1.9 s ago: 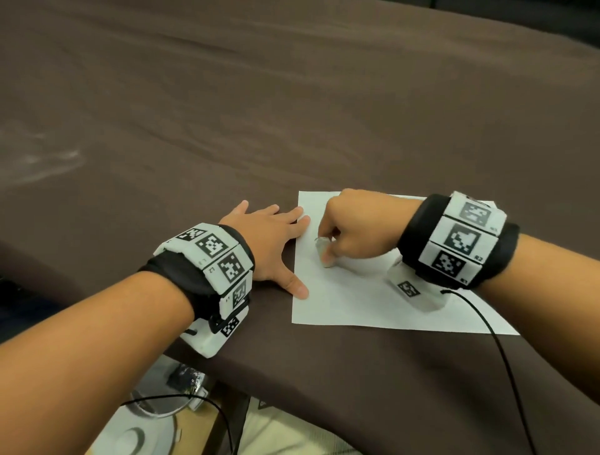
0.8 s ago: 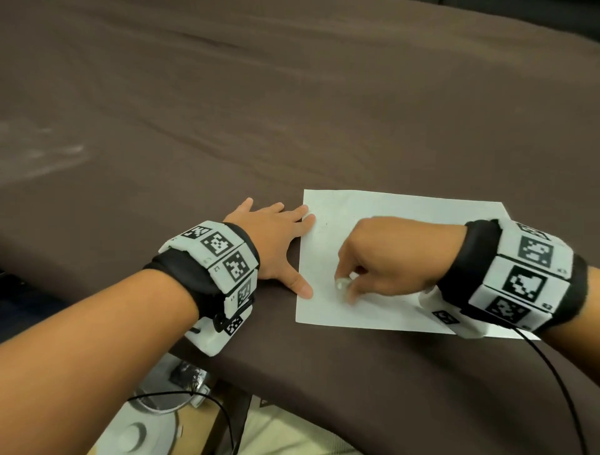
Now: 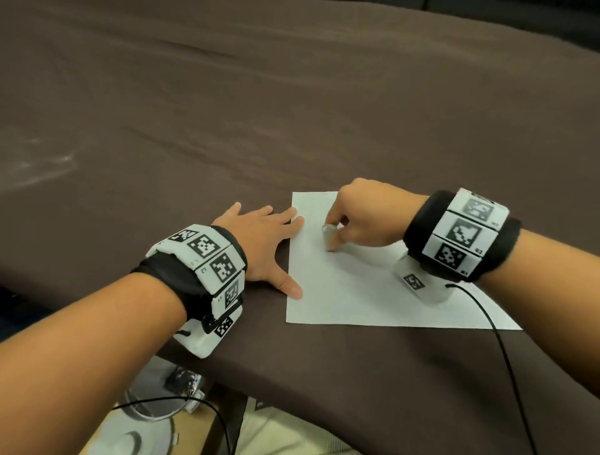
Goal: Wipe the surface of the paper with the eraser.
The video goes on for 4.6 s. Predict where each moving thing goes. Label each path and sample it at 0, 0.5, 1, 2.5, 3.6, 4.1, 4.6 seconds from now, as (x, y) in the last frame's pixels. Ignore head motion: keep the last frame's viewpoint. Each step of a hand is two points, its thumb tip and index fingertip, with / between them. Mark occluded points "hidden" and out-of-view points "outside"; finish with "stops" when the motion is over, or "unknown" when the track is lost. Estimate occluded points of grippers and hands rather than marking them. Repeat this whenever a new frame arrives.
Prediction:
small white eraser: (329, 235) (329, 236) (330, 235) (343, 272) (327, 219) (430, 221) (549, 263)
left hand: (305, 297)/(302, 217) (305, 296)/(303, 217) (305, 295)/(304, 216) (305, 296)/(304, 217) (304, 296)/(303, 218) (332, 267)/(336, 199) (409, 211)/(408, 186)
right hand: (324, 246)/(325, 245) (325, 244)/(324, 243) (327, 244)/(324, 244) (340, 283)/(340, 280) (327, 221)/(331, 227) (421, 215)/(416, 235) (542, 257)/(551, 278)

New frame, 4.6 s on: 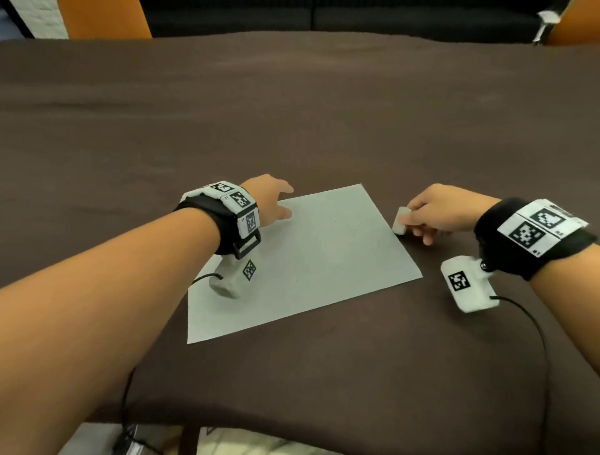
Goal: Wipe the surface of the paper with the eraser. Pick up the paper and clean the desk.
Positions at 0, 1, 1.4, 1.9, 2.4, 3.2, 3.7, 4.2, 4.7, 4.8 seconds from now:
white sheet of paper: (302, 257) (302, 257) (301, 256) (296, 257) (259, 217) (202, 145) (191, 116) (173, 97) (173, 54) (179, 55)
left hand: (291, 209)/(290, 188) (284, 225)/(279, 200) (291, 222)/(288, 201) (280, 199)/(283, 196) (200, 181)/(205, 180) (125, 181)/(140, 193) (100, 172)/(114, 187) (115, 157)/(119, 147) (126, 161)/(121, 143) (127, 161)/(118, 138)
right hand: (400, 218)/(409, 233) (359, 263)/(351, 236) (358, 259)/(350, 233) (347, 232)/(347, 212) (348, 166)/(348, 169) (254, 159)/(233, 171) (247, 169)/(229, 177) (230, 151)/(218, 153) (237, 159)/(227, 149) (234, 128)/(228, 127)

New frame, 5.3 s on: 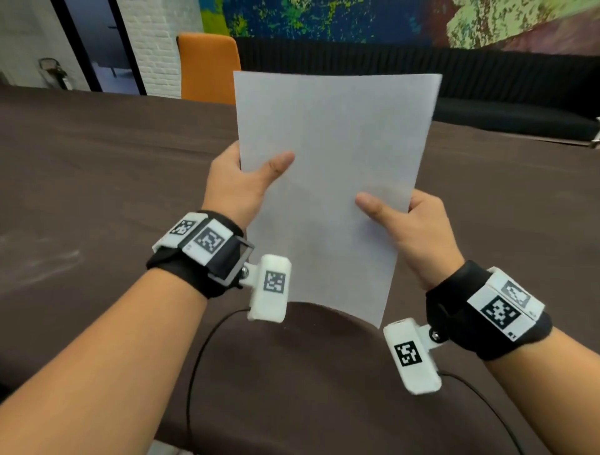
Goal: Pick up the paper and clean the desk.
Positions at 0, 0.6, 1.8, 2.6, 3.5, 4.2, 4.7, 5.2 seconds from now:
white sheet of paper: (330, 192) (338, 188) (343, 191) (338, 192) (340, 185) (337, 183) (348, 172) (349, 171)
left hand: (292, 156)/(276, 145) (353, 177)/(319, 91) (340, 292)/(368, 243) (352, 225)/(352, 155) (276, 207)/(268, 192) (268, 229)/(280, 219) (266, 239)/(277, 232) (272, 237)/(281, 233)
right hand: (362, 203)/(361, 193) (360, 207)/(361, 192) (371, 204)/(364, 191) (375, 200)/(361, 195) (375, 196)/(364, 191) (360, 236)/(354, 227) (364, 245)/(360, 236) (372, 244)/(366, 237)

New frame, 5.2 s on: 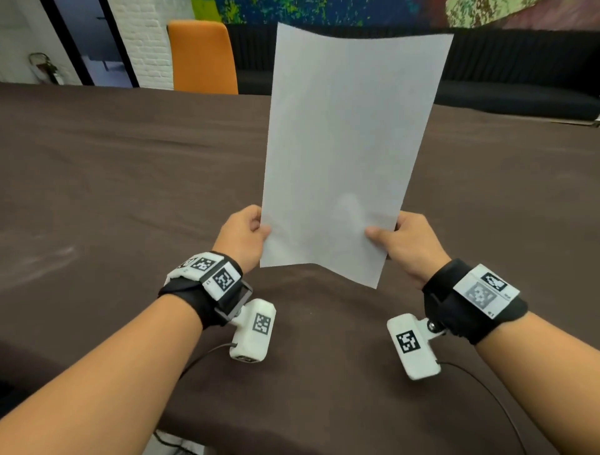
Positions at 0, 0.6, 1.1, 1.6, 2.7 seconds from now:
white sheet of paper: (341, 158) (389, 239) (414, 237) (409, 237) (409, 237)
left hand: (266, 228)/(274, 223) (336, 240)/(331, 219) (368, 268)/(370, 252) (373, 245)/(372, 234) outside
right hand: (366, 231)/(360, 224) (432, 278)/(427, 254) (463, 267)/(478, 245) (412, 245)/(416, 212) (257, 336)/(271, 282)

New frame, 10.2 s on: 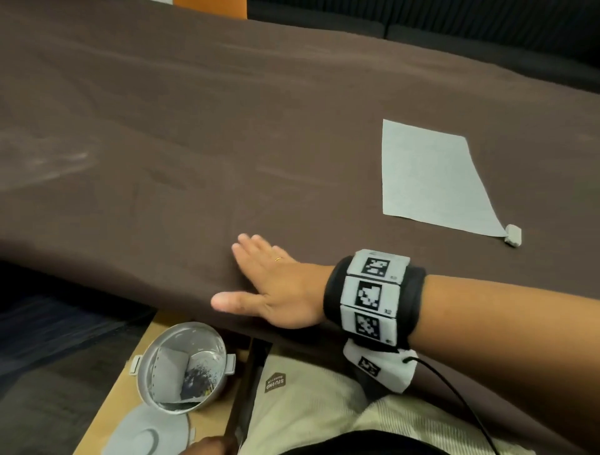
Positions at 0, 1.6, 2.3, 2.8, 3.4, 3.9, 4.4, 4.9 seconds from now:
small gray plastic bin: (183, 366) (183, 366) (193, 362) (210, 347) (232, 348) (232, 345) (220, 354) (225, 353)

